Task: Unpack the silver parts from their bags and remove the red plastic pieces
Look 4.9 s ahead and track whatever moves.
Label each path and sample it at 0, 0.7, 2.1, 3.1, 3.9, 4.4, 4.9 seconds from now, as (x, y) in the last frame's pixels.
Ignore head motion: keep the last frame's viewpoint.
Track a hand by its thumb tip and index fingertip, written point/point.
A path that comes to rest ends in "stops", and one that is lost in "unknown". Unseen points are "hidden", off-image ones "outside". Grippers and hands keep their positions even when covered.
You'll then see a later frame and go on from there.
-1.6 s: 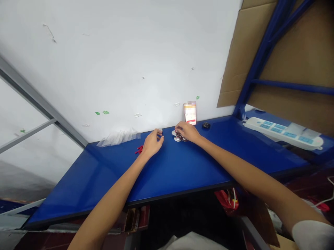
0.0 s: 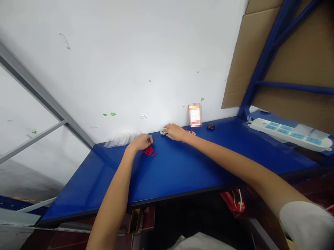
round silver metal disc: (163, 131) (171, 137) (178, 137) (180, 136) (182, 138) stops
small red plastic piece: (151, 144) (166, 135) (172, 138) (171, 135) (181, 133) hidden hidden
left hand: (150, 145)/(152, 144) (168, 135)/(168, 134) (171, 138)/(171, 137) (172, 136)/(172, 136) (165, 134)/(166, 133) (155, 133)/(156, 134) (144, 150)/(142, 149)
right hand: (167, 135)/(164, 134) (175, 138)/(171, 138) (174, 139)/(171, 138) (174, 137)/(172, 135) (181, 133)/(181, 134) (182, 135)/(180, 135) (180, 133)/(177, 133)

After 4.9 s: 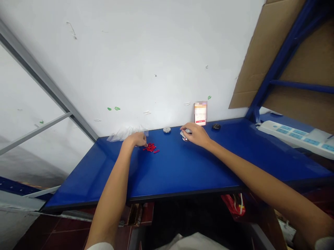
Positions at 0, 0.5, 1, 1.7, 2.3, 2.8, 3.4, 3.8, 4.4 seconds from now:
round silver metal disc: (167, 129) (166, 129) (173, 130) (183, 136) (183, 136) (183, 136) (184, 136) (182, 140) (186, 137)
small red plastic piece: hidden (149, 144) (163, 128) (176, 136) (176, 135) (177, 135) (178, 134) (181, 137) hidden
left hand: (146, 146)/(144, 145) (149, 144)/(147, 142) (164, 129)/(164, 129) (175, 138)/(175, 137) (175, 138)/(176, 137) (178, 136)/(177, 138) (177, 133)/(177, 134) (179, 141)/(182, 140) (171, 137)/(174, 136)
right hand: (184, 131)/(180, 131) (169, 133)/(166, 131) (177, 131)/(173, 130) (181, 138)/(174, 135) (179, 139)/(174, 134) (179, 137)/(174, 134) (182, 134)/(179, 136) (184, 134)/(181, 137) (189, 126)/(189, 126)

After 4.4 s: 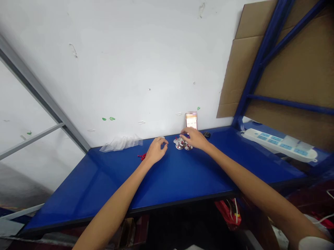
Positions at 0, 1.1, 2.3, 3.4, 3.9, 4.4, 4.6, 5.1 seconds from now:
left hand: (166, 145)/(169, 145) (165, 145)/(168, 145) (148, 137)/(150, 138) (138, 159)/(141, 156) (138, 151)/(140, 151) (144, 144)/(146, 143) (146, 142)/(147, 142) (146, 139)/(148, 140)
right hand: (182, 135)/(182, 135) (193, 116)/(198, 113) (187, 126)/(188, 122) (183, 135)/(183, 137) (182, 137)/(181, 139) (179, 141)/(178, 141) (181, 142)/(178, 141) (182, 143)/(181, 143)

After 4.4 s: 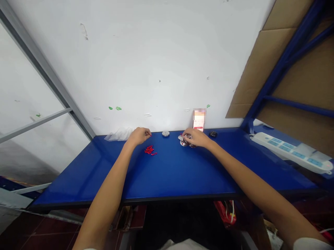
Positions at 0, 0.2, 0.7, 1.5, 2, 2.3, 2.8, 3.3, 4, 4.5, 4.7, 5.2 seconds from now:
round silver metal disc: (165, 133) (165, 133) (165, 133) (165, 133) (165, 133) (165, 133) (168, 132) (170, 131) (167, 132) (166, 133) (165, 135) (162, 139)
small red plastic piece: hidden hidden hidden hidden hidden hidden hidden hidden hidden hidden (148, 147) (158, 141)
left hand: (148, 136)/(150, 136) (150, 135)/(152, 135) (151, 132)/(153, 133) (152, 136)/(155, 134) (154, 137)/(151, 141) (153, 135)/(150, 140) (168, 139)/(169, 134) (166, 134)/(168, 133) (157, 133)/(159, 131) (144, 147)/(147, 143) (147, 146)/(149, 146) (159, 143)/(161, 141)
right hand: (184, 137)/(183, 137) (185, 139)/(183, 138) (187, 140)/(186, 140) (184, 136)/(182, 134) (185, 135)/(183, 135) (183, 135)/(181, 136) (180, 134)/(177, 134) (175, 131)/(171, 131) (168, 133)/(168, 136) (169, 134)/(167, 136) (167, 137)/(165, 136) (166, 143)/(162, 140)

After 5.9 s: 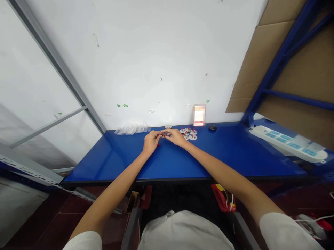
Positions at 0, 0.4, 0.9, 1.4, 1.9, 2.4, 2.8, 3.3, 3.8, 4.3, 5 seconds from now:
round silver metal disc: (165, 134) (165, 134) (164, 134) (164, 134) (164, 134) (163, 135) (158, 135) (158, 135) (176, 135) stops
small red plastic piece: (162, 134) (162, 134) (161, 134) (161, 134) (160, 134) (160, 135) (159, 135) (160, 134) (177, 127) hidden hidden
left hand: (161, 135)/(163, 134) (161, 135)/(163, 135) (160, 135)/(160, 134) (159, 134)/(160, 134) (160, 135)/(161, 134) (160, 136)/(161, 136) (160, 134)/(159, 134) (160, 134)/(159, 135) (156, 131)/(158, 134) (152, 133)/(153, 135) (154, 139)/(156, 140)
right hand: (165, 137)/(160, 132) (165, 137)/(160, 131) (163, 137)/(159, 129) (162, 137)/(159, 130) (162, 136)/(158, 130) (163, 137)/(159, 131) (161, 136)/(159, 134) (162, 134)/(160, 135) (180, 126)/(179, 126) (186, 120)/(185, 121) (171, 129)/(169, 125)

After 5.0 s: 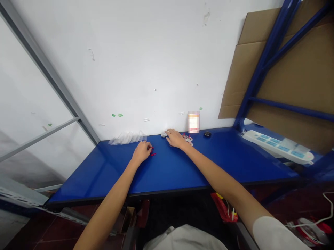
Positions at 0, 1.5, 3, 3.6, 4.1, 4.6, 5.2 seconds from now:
round silver metal disc: (164, 134) (160, 144) (155, 143) (179, 139) stops
small red plastic piece: (152, 148) (156, 144) (155, 141) (178, 133) (181, 134) hidden hidden
left hand: (151, 148)/(152, 149) (156, 145)/(157, 144) (156, 144)/(155, 143) (153, 141)/(154, 142) (150, 142)/(152, 142) (149, 143)/(152, 144) (150, 152)/(152, 151)
right hand: (168, 137)/(165, 133) (161, 145)/(156, 144) (156, 142)/(154, 141) (179, 131)/(176, 126) (181, 135)/(178, 130) (182, 129)/(180, 128) (169, 138)/(167, 138)

